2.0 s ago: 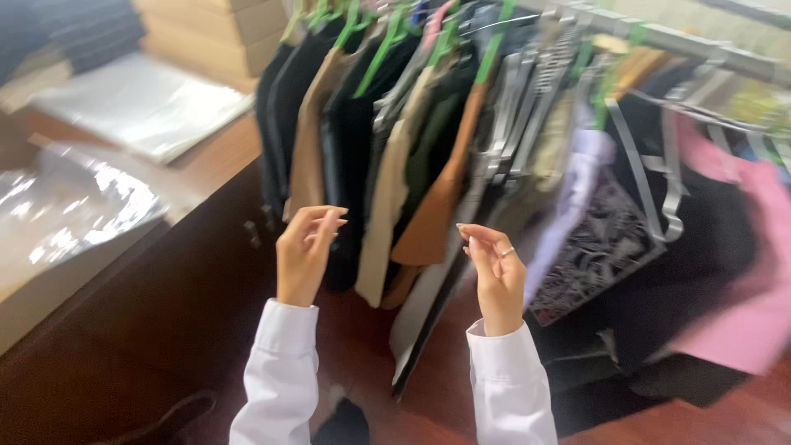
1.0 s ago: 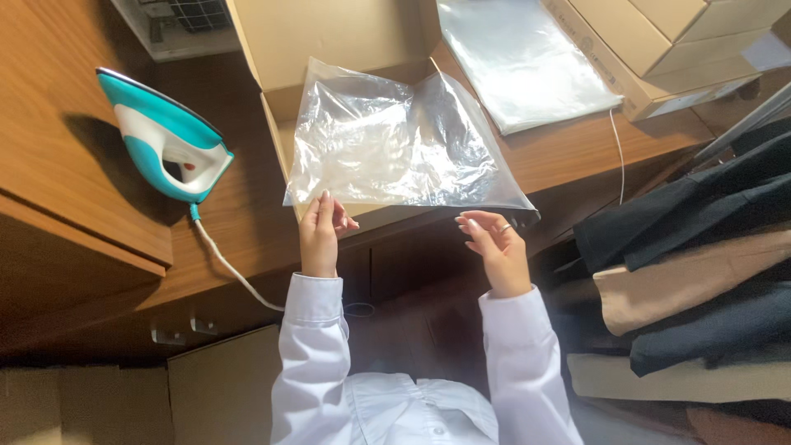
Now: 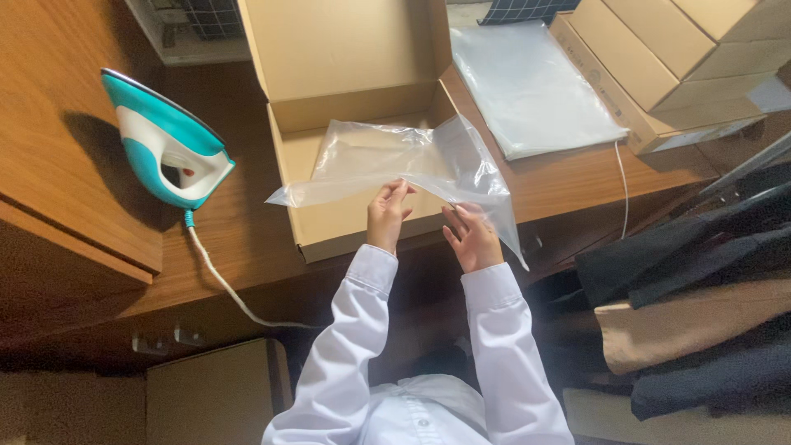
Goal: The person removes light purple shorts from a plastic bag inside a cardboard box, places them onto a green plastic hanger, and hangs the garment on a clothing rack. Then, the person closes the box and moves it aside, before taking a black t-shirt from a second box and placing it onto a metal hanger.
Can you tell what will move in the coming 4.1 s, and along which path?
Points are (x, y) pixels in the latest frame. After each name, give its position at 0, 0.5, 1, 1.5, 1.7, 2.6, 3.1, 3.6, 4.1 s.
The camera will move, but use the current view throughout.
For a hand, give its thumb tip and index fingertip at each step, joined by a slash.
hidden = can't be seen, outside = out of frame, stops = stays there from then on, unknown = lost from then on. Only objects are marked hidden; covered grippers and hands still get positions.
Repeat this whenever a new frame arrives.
clear plastic zip bag: (408, 167) (414, 168) (419, 191) (419, 199) (411, 198) (350, 165) (337, 171) (331, 172) (328, 181)
left hand: (404, 182)/(411, 185) (413, 189)/(414, 193) (387, 201)/(380, 181) (378, 187)/(378, 177) (351, 173)/(362, 173) (370, 194)/(376, 210) (416, 202)/(420, 218) (440, 219)/(433, 231) (443, 215)/(436, 239)
right hand: (458, 211)/(461, 206) (537, 218)/(507, 211) (498, 216)/(506, 207) (518, 210)/(505, 218) (503, 203)/(493, 207) (500, 191)/(475, 197) (451, 203)/(451, 208) (447, 202)/(441, 229) (444, 202)/(452, 238)

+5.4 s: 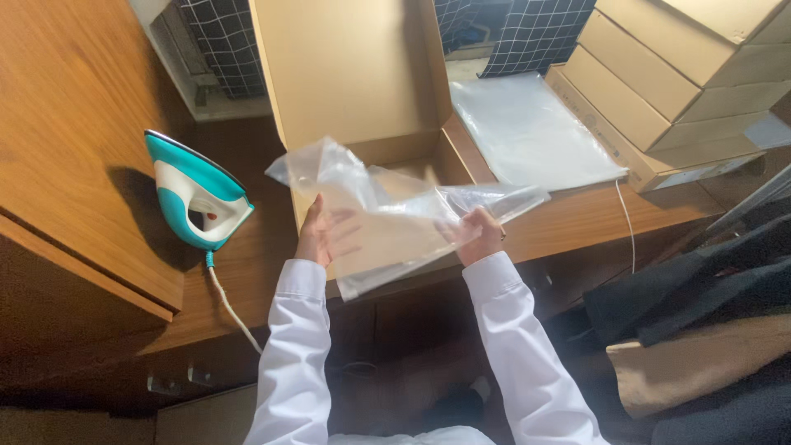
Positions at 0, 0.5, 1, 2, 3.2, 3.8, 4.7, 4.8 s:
clear plastic zip bag: (393, 216) (530, 136) (550, 94) (520, 131) (523, 125) stops
left hand: (316, 197)/(346, 207) (448, 125)/(454, 124) (478, 87)/(480, 92) (474, 163)/(469, 156) (478, 119)/(471, 111) (474, 125)/(467, 117) (469, 109)/(466, 103) (474, 107)/(470, 99)
right hand: (465, 217)/(472, 225) (576, 172)/(591, 149) (599, 139)/(607, 128) (563, 171)/(573, 173) (494, 127)/(494, 121) (500, 108)/(504, 102) (483, 108)/(480, 97) (482, 108)/(476, 96)

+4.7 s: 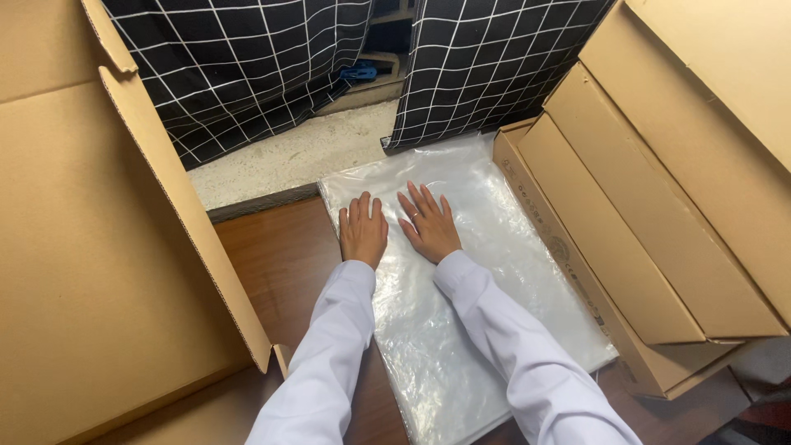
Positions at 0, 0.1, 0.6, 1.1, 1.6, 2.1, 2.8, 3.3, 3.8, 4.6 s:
left hand: (382, 214)/(377, 203) (389, 215)/(383, 195) (391, 217)/(385, 197) (380, 211)/(363, 193) (385, 203)/(368, 181) (384, 202)/(363, 180) (396, 234)/(378, 215) (431, 291)/(418, 268) (419, 291)/(400, 269) (443, 333)/(417, 305)
right hand: (401, 221)/(397, 196) (399, 223)/(389, 198) (424, 185)/(439, 159) (443, 171)/(467, 153) (411, 184)/(423, 158) (451, 163)/(467, 139) (472, 216)/(483, 192) (459, 291)/(464, 261) (510, 281)/(519, 253) (522, 324)/(537, 293)

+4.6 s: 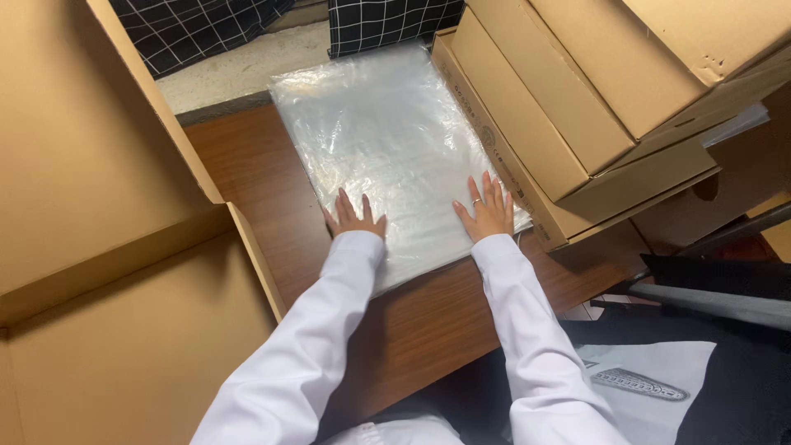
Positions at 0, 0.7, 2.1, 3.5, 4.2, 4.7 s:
brown cardboard mailer box: (117, 290) (117, 290) (202, 237) (199, 258) (219, 239) (222, 233)
left hand: (386, 215)/(365, 196) (396, 245)/(379, 225) outside outside outside (68, 417)/(29, 379)
right hand: (454, 204)/(470, 180) (454, 204)/(470, 180) (149, 122)/(178, 102) (214, 233)/(204, 205) (304, 291)/(263, 293) (248, 341)/(249, 295)

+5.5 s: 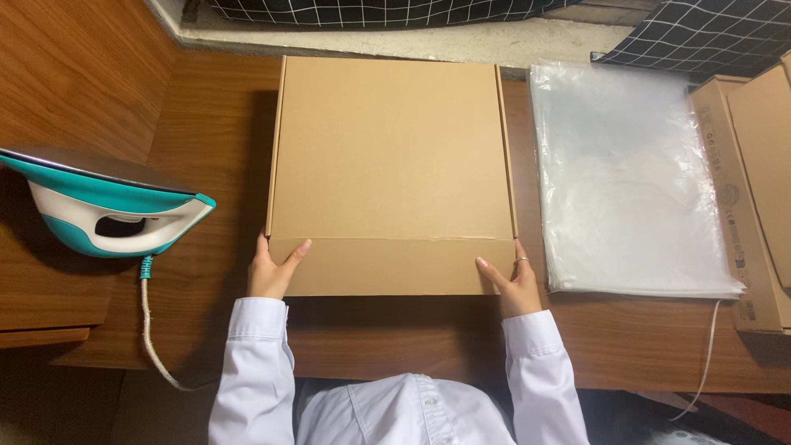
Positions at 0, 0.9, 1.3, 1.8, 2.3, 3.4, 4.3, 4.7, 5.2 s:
brown cardboard mailer box: (392, 167) (395, 148) (397, 152) (389, 158) (399, 183) outside outside outside outside
left hand: (313, 243)/(272, 222) (315, 244)/(283, 213) (260, 226)/(253, 218) (280, 212)/(285, 215) (276, 237)/(281, 224) outside outside outside outside
right hand: (483, 265)/(519, 237) (461, 247)/(502, 224) (511, 247)/(542, 237) (511, 229)/(498, 240) (507, 294)/(501, 282) outside outside outside outside

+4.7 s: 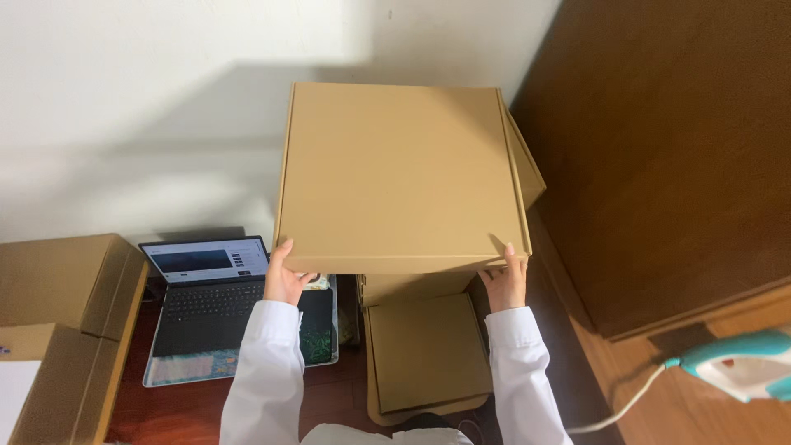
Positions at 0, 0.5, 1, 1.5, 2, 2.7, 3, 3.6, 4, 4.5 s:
brown cardboard mailer box: (400, 176) (460, 124) (469, 114) (474, 117) (465, 141) hidden hidden hidden hidden hidden
brown cardboard mailer box: (426, 352) (426, 352) (426, 352) (426, 352) (426, 352) (426, 352) (426, 352) (414, 356) (417, 359) (406, 375)
left hand: (291, 238)/(293, 233) (381, 164)/(365, 178) (392, 155)/(376, 166) (378, 162)/(366, 172) (360, 257)/(368, 254) (367, 372)/(366, 373) (372, 370)/(370, 372) (381, 360)/(375, 366) (375, 365)/(370, 371) (368, 368)/(364, 372)
right hand: (510, 242)/(523, 241) (530, 196)/(568, 179) (533, 190)/(571, 163) (544, 195)/(577, 168) (519, 285)/(533, 264) (455, 368)/(464, 359) (454, 365)/(466, 356) (446, 360)/(452, 363) (453, 359)/(459, 366) (450, 370)/(460, 371)

